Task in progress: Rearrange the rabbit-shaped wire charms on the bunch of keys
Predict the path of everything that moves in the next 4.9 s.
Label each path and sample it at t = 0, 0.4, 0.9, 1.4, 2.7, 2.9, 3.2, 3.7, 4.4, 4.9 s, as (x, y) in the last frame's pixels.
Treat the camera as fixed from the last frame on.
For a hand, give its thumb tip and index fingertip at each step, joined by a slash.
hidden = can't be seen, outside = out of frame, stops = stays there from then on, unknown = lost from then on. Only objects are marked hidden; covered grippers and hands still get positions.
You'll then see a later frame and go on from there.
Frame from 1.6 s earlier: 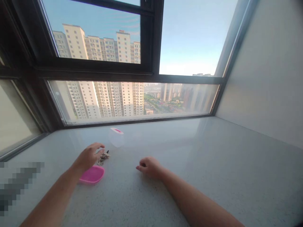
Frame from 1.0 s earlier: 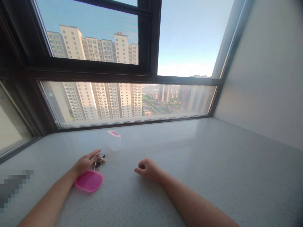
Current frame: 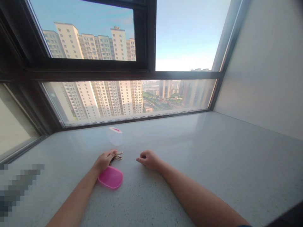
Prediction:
pink oval lid: (111, 177) (118, 179) (126, 182) (135, 189) (135, 190) (135, 190) (135, 190) (135, 190) (137, 191) (131, 192)
clear plastic box with pink handle: (116, 136) (116, 136) (116, 136) (116, 136) (116, 136) (120, 137) (133, 144) stops
bunch of keys with rabbit-shaped wire charms: (116, 157) (122, 159) (129, 163) (138, 166) (136, 169) stops
left hand: (117, 151)/(118, 151) (123, 153)/(125, 153) (128, 153)/(132, 155) (140, 159)/(143, 158) (116, 144)/(117, 139) (122, 144)/(124, 143) (139, 149)/(140, 148) (132, 151)/(134, 145) (139, 186)/(145, 182) (130, 169)/(133, 167)
right hand: (137, 160)/(143, 163) (137, 160)/(142, 162) (137, 161)/(141, 162) (141, 153)/(142, 154) (134, 173)/(131, 168) (133, 171)/(131, 166) (135, 166)/(135, 166) (140, 157)/(138, 157) (147, 165)/(149, 165) (149, 174)/(152, 174)

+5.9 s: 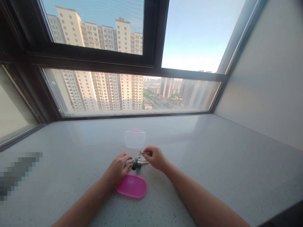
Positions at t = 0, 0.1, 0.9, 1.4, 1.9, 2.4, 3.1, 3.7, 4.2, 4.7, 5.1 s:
left hand: (130, 164)/(134, 161) (132, 165)/(136, 160) (128, 157)/(130, 156) (130, 154)/(130, 155) (129, 154)/(130, 152) (129, 154)/(128, 154) (130, 157)/(129, 156) (129, 155)/(128, 155) (129, 155)/(129, 155) (131, 158)/(130, 158) (130, 157)/(130, 158)
right hand: (144, 154)/(143, 156) (144, 155)/(143, 155) (145, 149)/(144, 154) (143, 151)/(145, 152) (141, 152)/(142, 152) (140, 159)/(140, 156) (137, 161)/(136, 158) (139, 157)/(137, 160) (139, 158)/(138, 160) (138, 165)/(136, 162) (139, 159)/(137, 162)

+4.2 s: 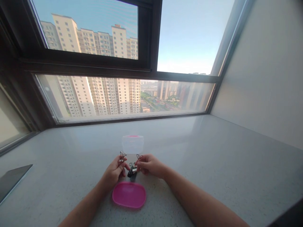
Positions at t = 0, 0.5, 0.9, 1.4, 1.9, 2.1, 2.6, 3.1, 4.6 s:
left hand: (127, 162)/(126, 162) (129, 164)/(128, 165) (128, 164)/(128, 165) (128, 164)/(128, 164) (129, 163)/(129, 163) (129, 164)/(129, 164) (130, 164)/(130, 167) (128, 167)/(128, 165) (129, 169)/(128, 166)
right hand: (137, 165)/(136, 166) (137, 172)/(134, 169) (137, 166)/(135, 169) (138, 171)/(134, 168) (137, 165)/(134, 168) (136, 166)/(133, 168) (136, 168)/(136, 167) stops

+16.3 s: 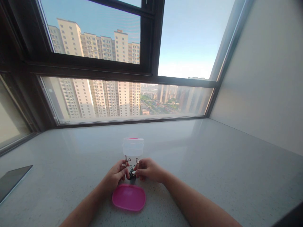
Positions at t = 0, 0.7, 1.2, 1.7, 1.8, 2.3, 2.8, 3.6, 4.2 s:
left hand: (130, 168)/(129, 167) (130, 169)/(130, 166) (129, 167)/(128, 165) (128, 165)/(129, 164) (130, 167)/(130, 166) (130, 166)/(129, 168) (130, 166)/(129, 167) (131, 170)/(132, 170) (130, 170)/(129, 174)
right hand: (136, 173)/(135, 171) (136, 174)/(134, 170) (135, 173)/(135, 164) (136, 172)/(135, 157) (136, 172)/(134, 157) (135, 174)/(134, 158) (135, 174)/(134, 159) (136, 172)/(135, 158) (136, 170)/(136, 156)

